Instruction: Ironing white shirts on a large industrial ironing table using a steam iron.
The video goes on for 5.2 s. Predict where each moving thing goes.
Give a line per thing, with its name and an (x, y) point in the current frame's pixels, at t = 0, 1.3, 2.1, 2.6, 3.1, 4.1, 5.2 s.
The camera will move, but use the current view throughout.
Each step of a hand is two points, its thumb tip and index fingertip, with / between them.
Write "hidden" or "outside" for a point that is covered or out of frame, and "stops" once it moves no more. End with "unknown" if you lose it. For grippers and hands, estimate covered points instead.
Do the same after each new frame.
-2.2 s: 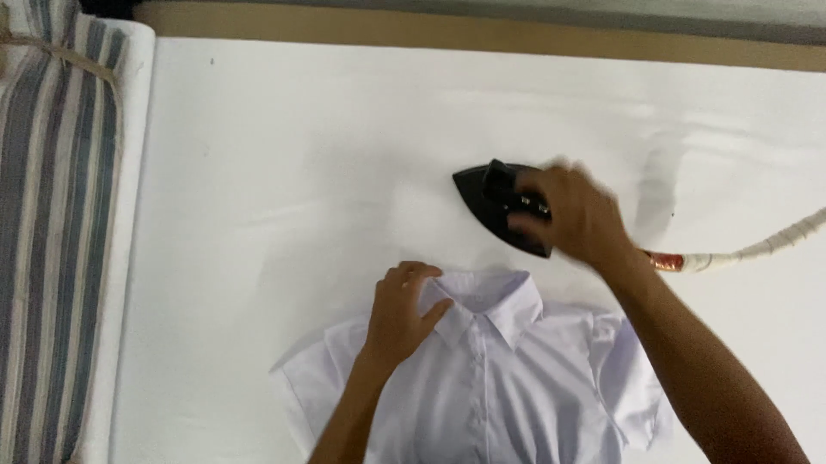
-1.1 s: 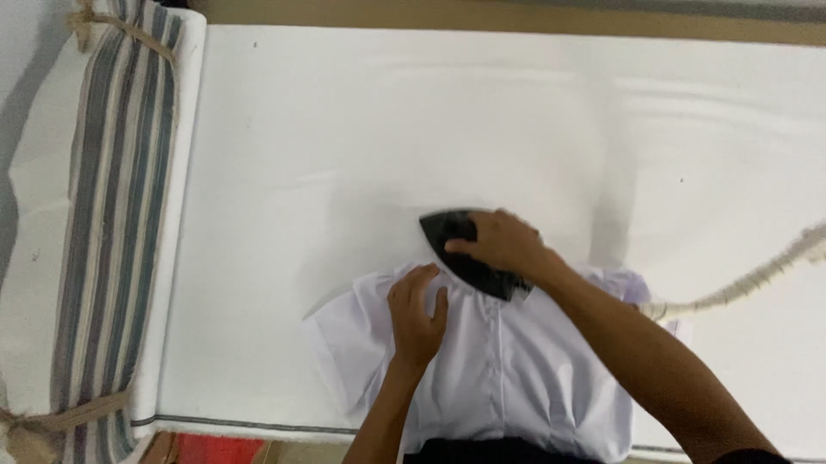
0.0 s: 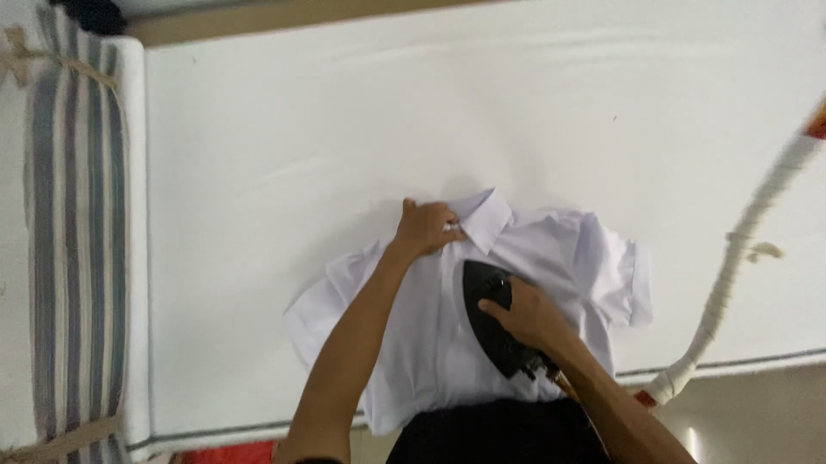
black steam iron: (501, 317) (723, 186) (723, 186) (723, 186) (673, 228) (605, 361) (508, 348)
white short-sleeved shirt: (462, 325) (471, 274) (464, 223) (473, 229) (508, 243) (463, 257) (466, 260)
left hand: (468, 237)/(456, 226) (339, 157)/(318, 158) (576, 168)/(568, 154) (589, 173)/(579, 152) (637, 345)/(628, 323) (401, 351)/(397, 348) (433, 352)/(411, 346)
right hand: (480, 300)/(507, 305) (561, 126)/(567, 113) (612, 340)/(600, 324) (654, 318)/(645, 306) (666, 212)/(673, 203) (584, 382)/(598, 357) (460, 349)/(486, 341)

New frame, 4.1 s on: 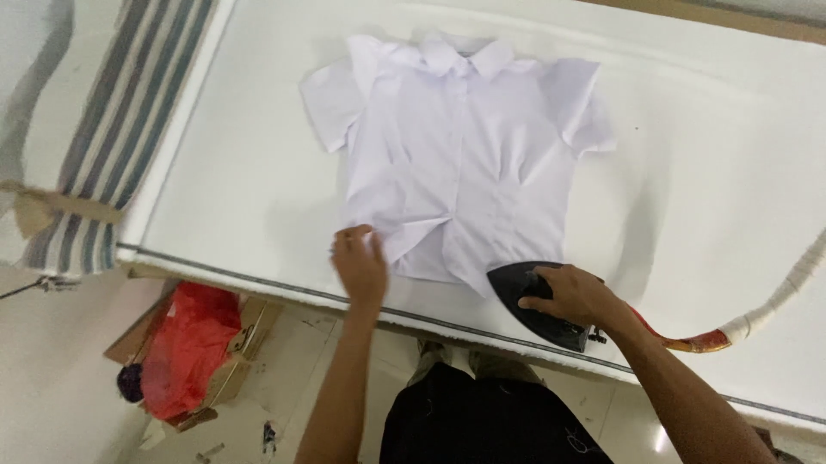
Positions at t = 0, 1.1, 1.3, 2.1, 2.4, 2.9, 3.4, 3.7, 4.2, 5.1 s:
black steam iron: (546, 303) (469, 269) (473, 276) (443, 218) (425, 264) (409, 273) (388, 274) (369, 269) (368, 260) (346, 240)
white short-sleeved shirt: (458, 168) (459, 165) (458, 159) (434, 142) (433, 155) (435, 155) (435, 152) (438, 153) (448, 149) (450, 165)
left hand: (379, 238)/(377, 234) (405, 246)/(389, 231) (416, 242)/(413, 232) (338, 268)/(341, 258) (326, 248)/(323, 244) (321, 254)/(318, 248) (288, 244)/(291, 244) (338, 148)/(339, 155) (353, 92)/(353, 82) (346, 87)/(330, 62)
right hand: (521, 299)/(540, 290) (429, 244)/(452, 249) (432, 259)/(450, 255) (415, 189)/(435, 205) (381, 248)/(413, 245) (369, 266)/(394, 250) (343, 269)/(364, 262) (324, 264)/(349, 245) (339, 237)/(361, 238) (317, 206)/(344, 215)

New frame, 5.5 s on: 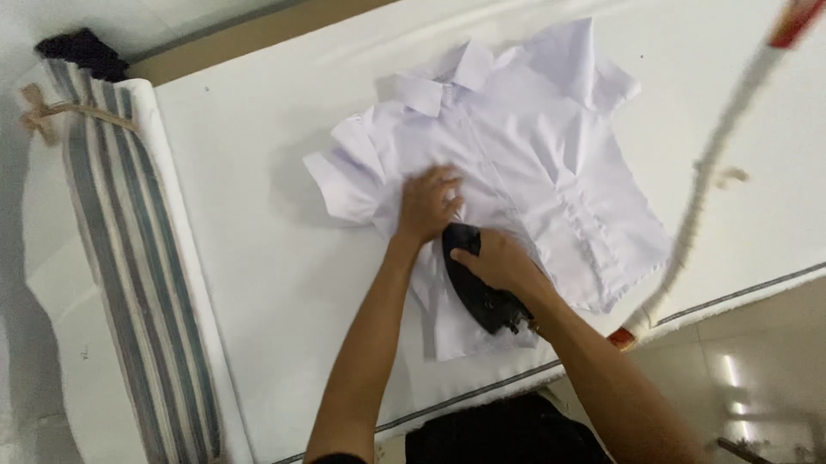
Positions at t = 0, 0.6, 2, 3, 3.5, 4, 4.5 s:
black steam iron: (485, 277) (527, 302) (628, 283) (702, 181) (509, 317) (465, 368) (561, 274)
white short-sleeved shirt: (497, 200) (497, 200) (497, 200) (511, 220) (512, 211) stops
left hand: (460, 195)/(460, 175) (472, 188)/(471, 168) (575, 154)/(560, 117) (570, 321)/(566, 337) (447, 357)/(445, 353) (421, 404)/(431, 406) (442, 318)/(432, 312)
right hand: (453, 251)/(475, 253) (504, 284)/(523, 276) (594, 294)/(602, 278) (704, 155)/(716, 152) (471, 310)/(487, 274) (424, 389)/(441, 357) (537, 259)/(551, 256)

